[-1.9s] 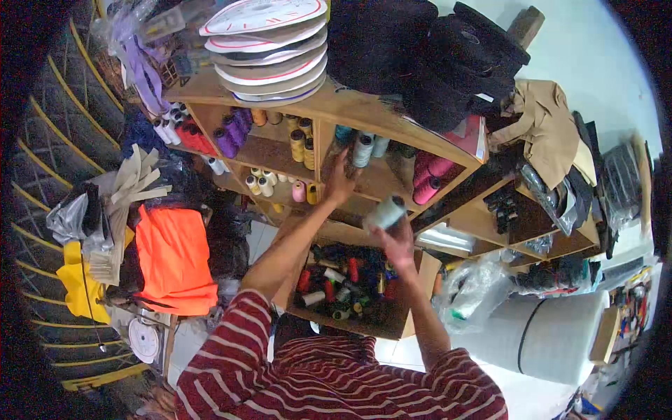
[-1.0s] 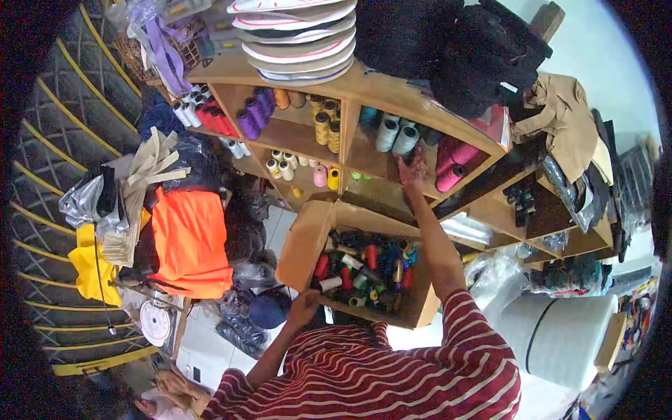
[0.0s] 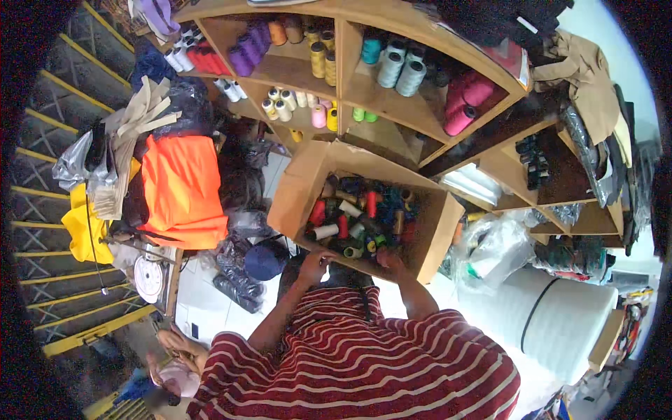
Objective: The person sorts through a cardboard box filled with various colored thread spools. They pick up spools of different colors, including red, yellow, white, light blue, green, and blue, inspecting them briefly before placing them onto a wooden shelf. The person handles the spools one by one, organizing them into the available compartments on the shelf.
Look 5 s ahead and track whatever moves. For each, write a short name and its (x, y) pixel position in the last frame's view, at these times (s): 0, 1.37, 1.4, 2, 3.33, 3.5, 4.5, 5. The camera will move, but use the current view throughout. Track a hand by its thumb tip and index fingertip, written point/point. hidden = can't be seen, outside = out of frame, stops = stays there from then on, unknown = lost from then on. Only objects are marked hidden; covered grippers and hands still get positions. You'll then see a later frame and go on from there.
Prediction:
neon green thread spool: hidden (352, 241) (351, 235) (319, 238) (319, 249) (313, 246) (281, 226) (271, 218)
neon green thread spool: hidden hidden hidden hidden hidden hidden (327, 226) (316, 206)
left hand: (332, 261)/(331, 256) (354, 250)/(346, 234) (355, 249)/(349, 234) (321, 247)/(329, 243) (321, 258)/(330, 255) (312, 252)/(326, 249) (292, 243)/(292, 222) (245, 220)/(274, 202)
right hand: (375, 254)/(382, 245) (362, 236)/(365, 214) (361, 236)/(365, 213) unknown

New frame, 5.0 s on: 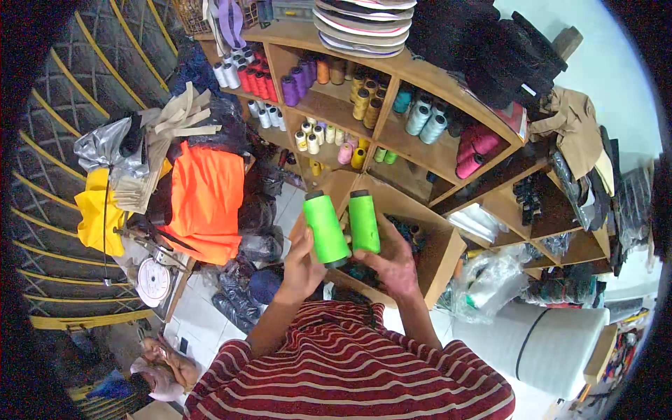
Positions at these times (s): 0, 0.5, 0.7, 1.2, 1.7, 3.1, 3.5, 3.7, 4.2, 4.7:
neon green thread spool: (327, 228) (329, 223) (336, 230) (339, 259) (340, 272) (346, 276) stops
neon green thread spool: (363, 223) (366, 210) (366, 204) (354, 204) (351, 221) (349, 219) (354, 214) (354, 219) (360, 222) (355, 219)
left hand: (304, 227)/(329, 216) (311, 222)/(330, 209) (330, 237)/(328, 211) (323, 245)/(320, 214) (348, 229)/(355, 217) (294, 176)/(294, 180) (321, 220)/(317, 186) (334, 229)/(339, 208) (353, 237)/(358, 227) (304, 176)/(300, 174)
right hand: (359, 253)/(370, 216) (365, 234)/(368, 218) (369, 227)/(372, 215) (364, 225)/(364, 218) (358, 233)/(364, 220) (362, 237)/(365, 224) (367, 232)/(370, 218) (362, 237)/(372, 218) stops

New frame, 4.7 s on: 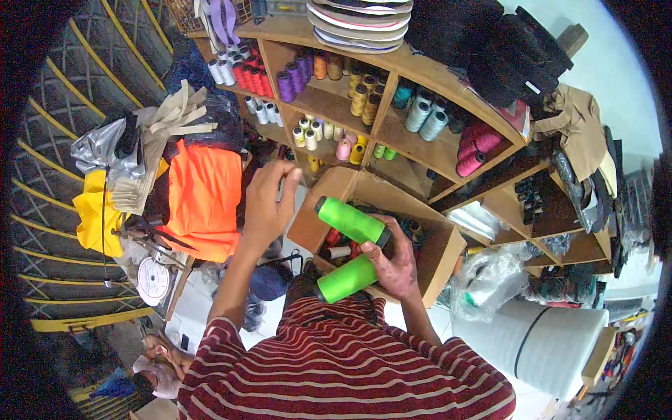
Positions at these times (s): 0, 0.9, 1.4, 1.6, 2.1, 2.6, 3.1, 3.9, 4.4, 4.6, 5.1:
neon green thread spool: (348, 279) (347, 276) (349, 274) (349, 273) (349, 273) (337, 275) (348, 274) (348, 249) (350, 265) (345, 262) (343, 260)
neon green thread spool: (352, 222) (351, 223) (357, 218) (358, 219) (357, 219) (342, 221) (369, 208) (395, 219) (391, 169) (377, 164) (376, 161)
left hand: (299, 178)/(296, 176) (324, 205)/(328, 189) (344, 247)/(358, 231) (348, 247)/(358, 232) (320, 202)/(312, 195) (330, 216)/(323, 183) (336, 246)/(329, 198) (351, 258)/(337, 239) (354, 279)/(338, 261) (351, 277)/(335, 261) (349, 276)/(332, 259)
right hand: (359, 245)/(374, 218) (358, 246)/(372, 218) (361, 240)/(377, 216) (361, 240)/(378, 218) (360, 243)/(378, 216) (349, 252)/(365, 215) (371, 233)/(374, 218) (397, 222)/(410, 209) (399, 168)/(391, 161) (381, 166)/(385, 157) (375, 170)/(377, 162)

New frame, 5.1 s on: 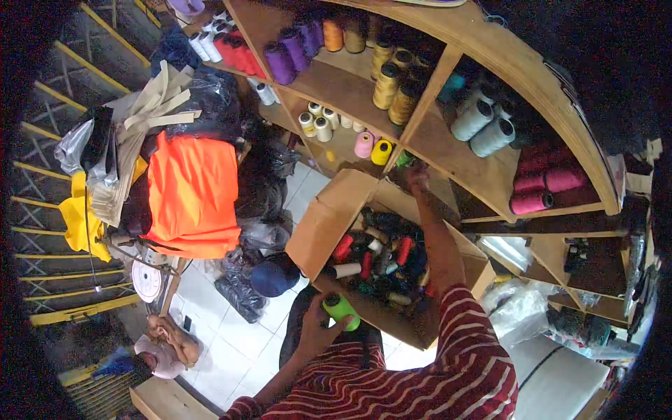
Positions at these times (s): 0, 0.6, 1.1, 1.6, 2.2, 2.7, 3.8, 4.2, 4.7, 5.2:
neon green thread spool: (341, 312) (381, 279) (421, 166) stops
royal blue thread spool: hidden hidden hidden hidden hidden hidden hidden (380, 278) (355, 299) (351, 312)
left hand: (350, 319)/(332, 294) (388, 294)/(370, 264) (344, 303)/(333, 285) (350, 310)/(345, 296) (354, 312)/(357, 305) (351, 304)/(350, 301) (351, 307)/(350, 304) (360, 298)/(355, 290) (345, 288)/(360, 290) (341, 301)/(353, 304)
right hand: (402, 170)/(406, 159) (383, 286)/(397, 256) (417, 179)/(427, 163) (416, 174)/(422, 163) (391, 299)/(393, 290) (394, 301)/(398, 293) (391, 276)/(400, 268) (385, 296)/(387, 288) (410, 267)/(414, 263) (419, 254)/(423, 250)

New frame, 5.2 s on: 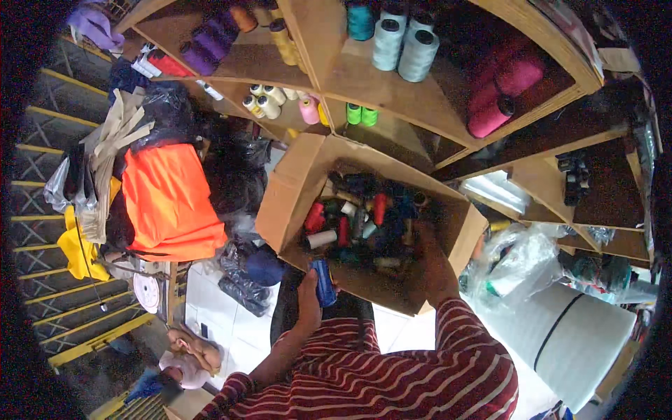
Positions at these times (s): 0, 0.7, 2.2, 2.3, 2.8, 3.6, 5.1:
royal blue thread spool: (323, 282) (320, 282) (264, 291) (260, 293) (218, 219) (258, 20) hidden
royal blue thread spool: hidden (399, 237) (297, 285) (298, 283) (292, 270) (267, 227) (288, 237)
left hand: (309, 272)/(325, 274) (309, 263)/(328, 263) (262, 271)/(280, 251) (258, 269)/(282, 252) (240, 212)/(239, 188) (283, 30)/(261, 18) (299, 31)/(293, 17)
right hand: (406, 214)/(410, 209) (413, 251)/(415, 241) (294, 300)/(314, 258) (296, 298)/(320, 257) (293, 284)/(310, 249) (266, 250)/(297, 221) (284, 256)/(308, 233)

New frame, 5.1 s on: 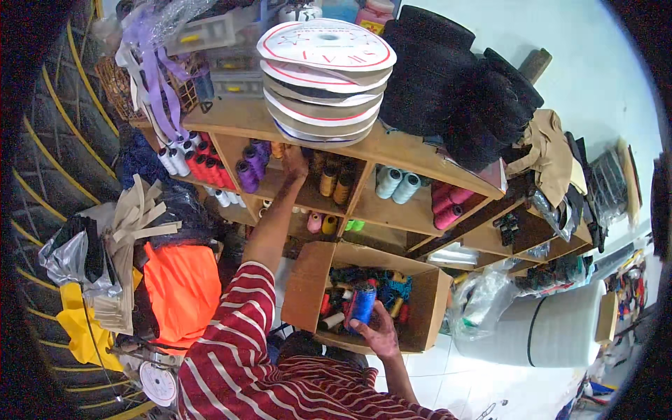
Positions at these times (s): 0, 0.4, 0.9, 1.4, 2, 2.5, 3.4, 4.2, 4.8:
royal blue thread spool: (362, 307) (357, 291) (306, 196) (301, 157) stops
light aqua thread spool: hidden hidden hidden hidden hidden (370, 308) (370, 308) (365, 309) (407, 372)
left hand: (301, 154)/(296, 141) (315, 201)/(312, 195) (312, 204)/(303, 195) (305, 164)/(298, 152) (304, 188)/(297, 175) (358, 346)/(353, 337) (350, 342)/(348, 340) (352, 345)/(349, 343) (360, 343)/(362, 333)
right hand: (350, 323)/(359, 306) (344, 307)/(353, 292) (339, 292)/(344, 278) (364, 327)/(367, 319) (377, 328)/(375, 326) (381, 333)/(383, 323) (381, 329)/(382, 322) (358, 303)/(361, 297) (390, 312)/(386, 302)

